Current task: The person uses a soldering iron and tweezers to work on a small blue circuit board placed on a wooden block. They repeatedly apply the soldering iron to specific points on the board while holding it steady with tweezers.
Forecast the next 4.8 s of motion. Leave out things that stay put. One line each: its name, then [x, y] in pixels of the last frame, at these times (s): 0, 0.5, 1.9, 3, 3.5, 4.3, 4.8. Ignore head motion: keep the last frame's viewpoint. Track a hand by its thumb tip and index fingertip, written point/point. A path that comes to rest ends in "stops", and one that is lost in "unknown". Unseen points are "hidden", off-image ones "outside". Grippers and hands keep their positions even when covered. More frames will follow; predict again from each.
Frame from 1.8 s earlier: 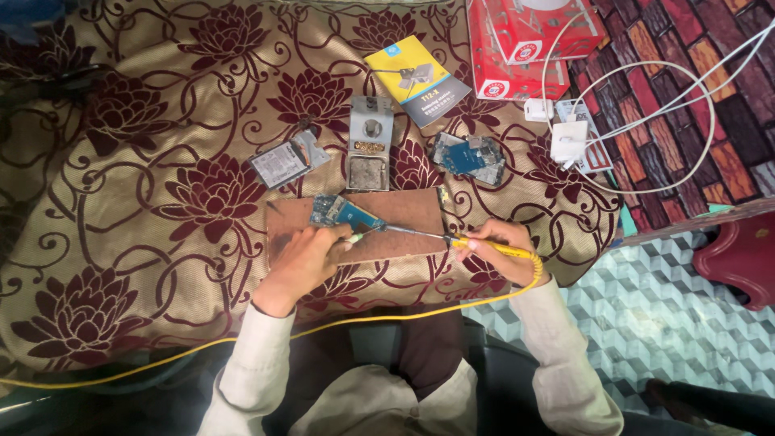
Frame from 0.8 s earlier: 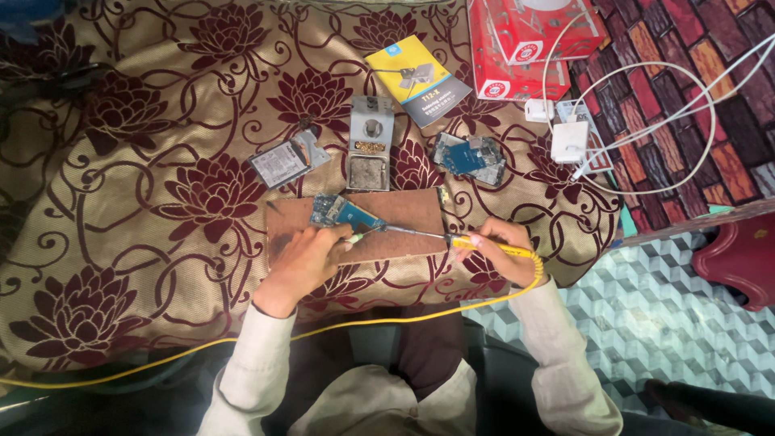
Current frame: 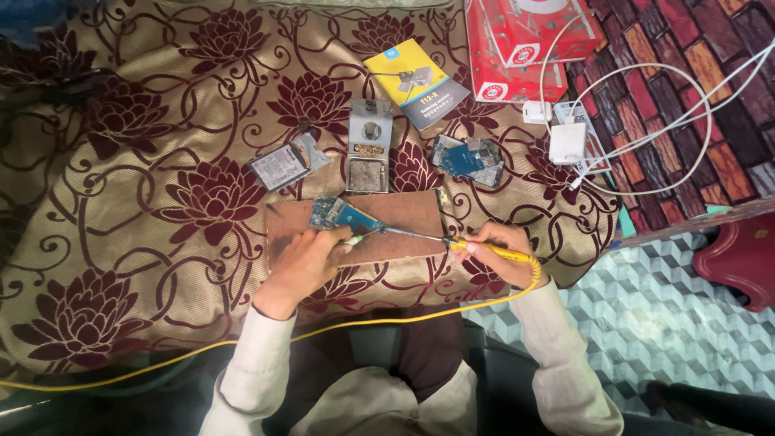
left hand: [346, 251]/[346, 233] [347, 249]/[346, 231] [343, 255]/[346, 230] [345, 246]/[347, 228] [351, 242]/[355, 222] [353, 241]/[358, 223] [355, 237]/[358, 223]
right hand: [470, 247]/[471, 250] [468, 241]/[473, 247] [466, 239]/[466, 245] [458, 231]/[468, 247] [462, 226]/[473, 244] [460, 231]/[471, 246] [475, 231]/[478, 248]

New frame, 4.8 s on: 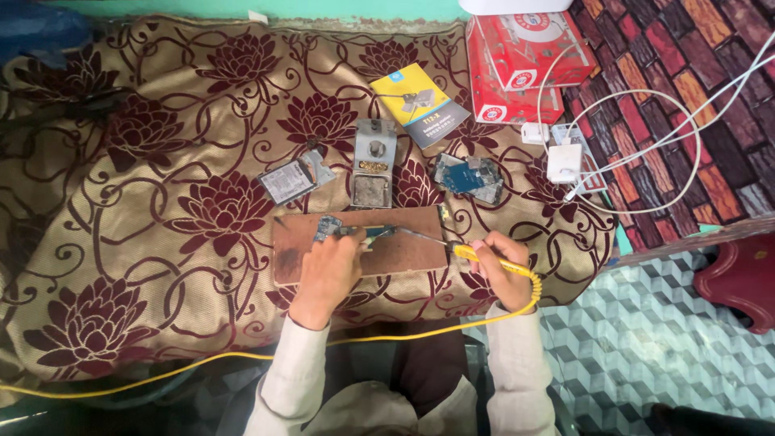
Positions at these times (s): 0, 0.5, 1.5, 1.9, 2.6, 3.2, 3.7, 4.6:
right hand: [477, 246]/[481, 262] [476, 248]/[482, 265] [475, 246]/[481, 262] [474, 245]/[482, 260] [479, 239]/[480, 252] [472, 235]/[477, 250] [475, 230]/[481, 245] [478, 228]/[482, 243]

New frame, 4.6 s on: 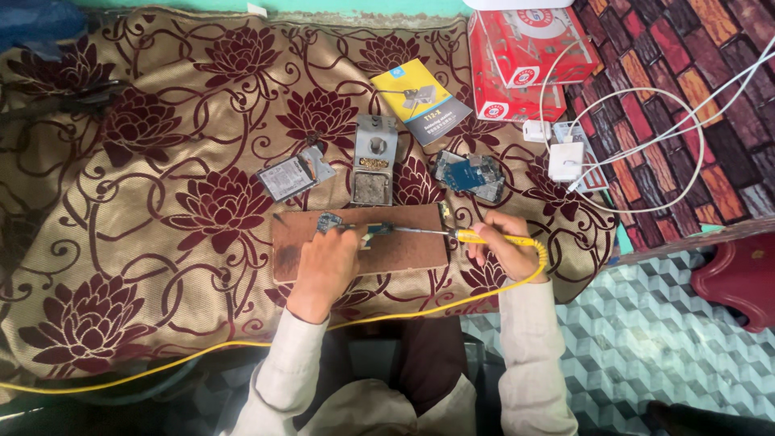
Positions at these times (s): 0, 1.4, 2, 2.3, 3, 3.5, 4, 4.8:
yellow soldering iron: [471, 236] [471, 238] [439, 248] [438, 255] [421, 279] [428, 277] [432, 279] [423, 285]
green-handled screwdriver: [366, 237] [364, 239] [365, 238] [364, 238] [349, 231] [348, 247] [355, 241] [368, 231]
blue circuit board: [364, 230] [364, 230] [364, 230] [363, 230] [361, 236] [374, 246] [393, 253] [392, 253]
left hand: [351, 250]/[360, 234] [349, 253]/[351, 243] [350, 249]/[353, 244] [350, 250]/[352, 242] [338, 248]/[338, 241] [335, 262]/[339, 237] [344, 256]/[343, 239] [354, 241]/[363, 224]
right hand: [479, 227]/[482, 242] [474, 232]/[481, 245] [434, 243]/[451, 257] [436, 248]/[452, 262] [425, 279]/[435, 293] [426, 279]/[433, 289] [431, 280]/[436, 289] [423, 290]/[427, 290]

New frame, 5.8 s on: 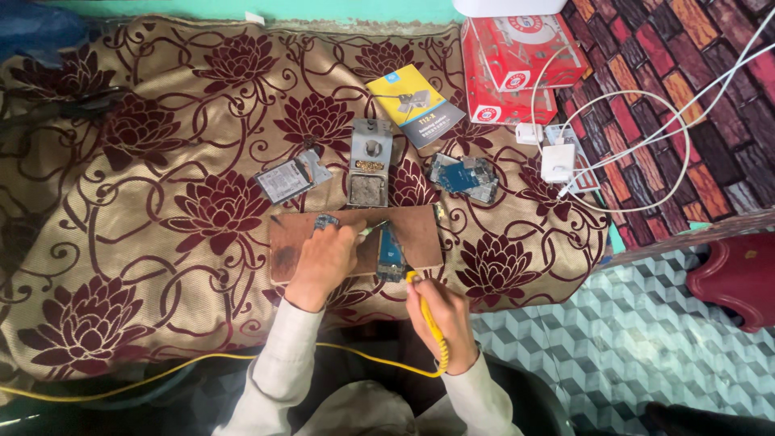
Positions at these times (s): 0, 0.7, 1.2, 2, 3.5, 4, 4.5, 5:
green-handled screwdriver: [366, 231] [366, 231] [365, 232] [366, 234] [365, 234] [365, 231] [365, 226] [364, 216]
left hand: [353, 241]/[360, 223] [355, 239]/[360, 222] [354, 242]/[359, 222] [357, 241]/[360, 224] [357, 242]/[360, 223] [356, 241]/[360, 224] [355, 229]/[352, 223] [348, 215]/[361, 206]

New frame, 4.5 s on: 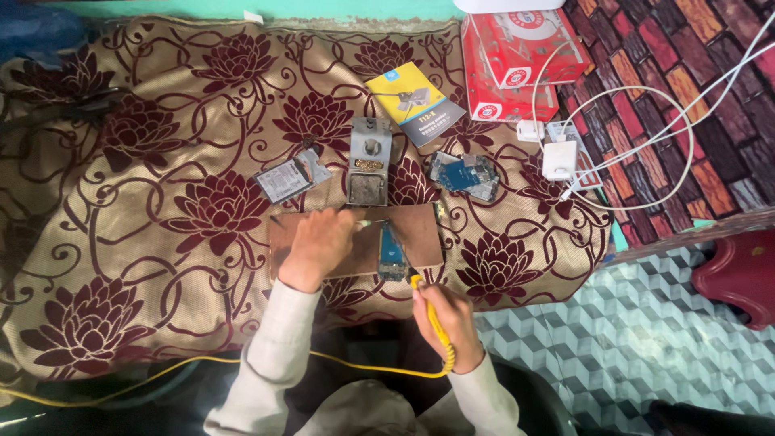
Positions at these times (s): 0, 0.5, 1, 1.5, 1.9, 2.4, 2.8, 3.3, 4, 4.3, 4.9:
yellow soldering iron: [418, 285] [425, 284] [422, 307] [423, 309] [423, 306] [421, 305] [421, 304] [420, 303] [418, 310] [423, 306] [451, 305]
green-handled screwdriver: [363, 224] [362, 214] [358, 237] [359, 237] [362, 225] [365, 212] stops
blue circuit board: [391, 253] [393, 253] [397, 273] stops
left hand: [354, 227]/[351, 221] [347, 213]/[360, 204] [338, 235]/[357, 229] [352, 244]/[357, 225] [369, 231]/[364, 221] [367, 209]/[370, 197] [370, 202]/[365, 176] [368, 200]/[363, 174] [370, 196]/[364, 167] [369, 197]/[363, 169] [365, 198]/[359, 173]
right hand: [416, 292]/[420, 292] [422, 291]/[427, 290] [420, 315]/[424, 313] [422, 317]/[426, 315] [422, 317]/[425, 314] [419, 317]/[422, 310] [420, 317]/[422, 310] [419, 314]/[423, 312] [415, 322]/[417, 311] [422, 313]/[428, 316] [461, 306]/[458, 315]

